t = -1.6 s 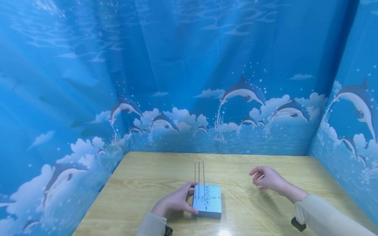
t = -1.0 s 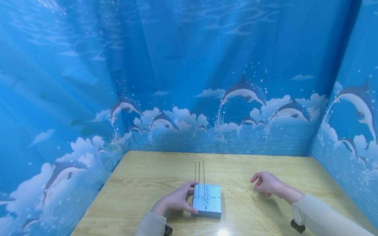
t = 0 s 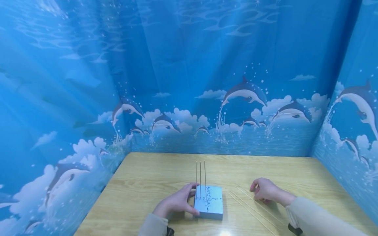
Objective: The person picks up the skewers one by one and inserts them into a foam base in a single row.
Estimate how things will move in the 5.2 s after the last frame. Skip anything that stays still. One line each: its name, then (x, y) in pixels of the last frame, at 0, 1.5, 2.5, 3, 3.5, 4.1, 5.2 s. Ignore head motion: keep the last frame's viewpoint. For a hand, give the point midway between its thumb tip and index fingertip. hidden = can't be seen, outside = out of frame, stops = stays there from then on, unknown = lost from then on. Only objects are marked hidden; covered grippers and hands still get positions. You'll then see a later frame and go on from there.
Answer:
thin wooden skewer: (261, 203) (264, 200) (249, 173) (239, 169) (235, 168) (221, 173) (212, 179)
right hand: (254, 196) (259, 194) (247, 171) (238, 168) (234, 166) (220, 173) (210, 178)

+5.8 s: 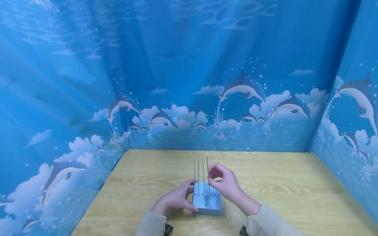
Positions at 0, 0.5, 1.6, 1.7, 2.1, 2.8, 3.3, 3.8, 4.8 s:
right hand: (208, 177) (208, 179) (208, 178) (208, 178) (209, 179) (225, 174) (241, 175) (252, 186) (255, 194)

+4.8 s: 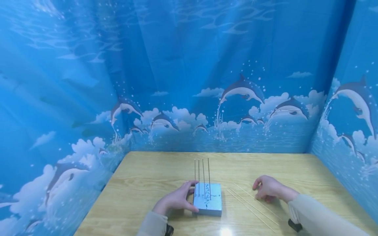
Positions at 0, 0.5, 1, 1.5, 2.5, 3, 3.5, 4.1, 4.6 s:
thin wooden skewer: (259, 203) (259, 203) (260, 201) (259, 199) (242, 169) (233, 167) (224, 169) (216, 175) (214, 176)
right hand: (255, 195) (254, 196) (255, 196) (257, 195) (241, 171) (232, 164) (223, 168) (216, 175) (214, 176)

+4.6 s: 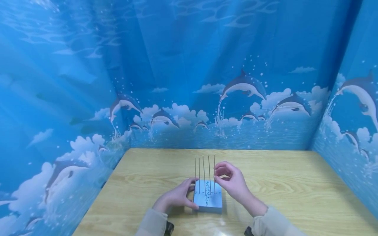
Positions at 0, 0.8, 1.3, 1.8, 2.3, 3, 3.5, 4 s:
right hand: (214, 174) (213, 176) (213, 176) (213, 176) (216, 175) (236, 170) (247, 179) (250, 195)

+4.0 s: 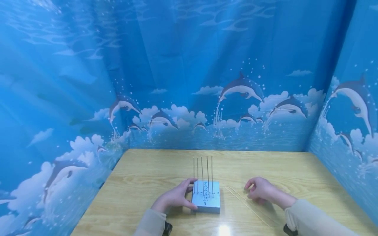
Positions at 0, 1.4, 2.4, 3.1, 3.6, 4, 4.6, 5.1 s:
thin wooden skewer: (252, 205) (253, 203) (240, 166) (228, 166) (219, 172) (217, 174) stops
right hand: (248, 195) (249, 199) (239, 168) (227, 165) (219, 171) (217, 173) (215, 175) (215, 176)

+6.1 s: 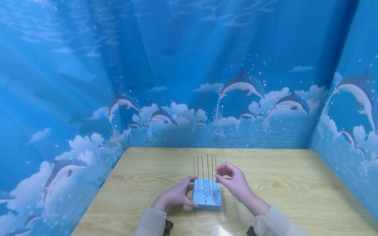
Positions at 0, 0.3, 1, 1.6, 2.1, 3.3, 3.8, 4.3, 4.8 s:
thin wooden skewer: (249, 205) (249, 205) (249, 205) (249, 205) (249, 205) (249, 205) (250, 204) (252, 204) (250, 187)
right hand: (216, 174) (216, 174) (234, 168) (243, 183) (245, 191) (246, 199) (248, 200) (248, 199) (246, 180)

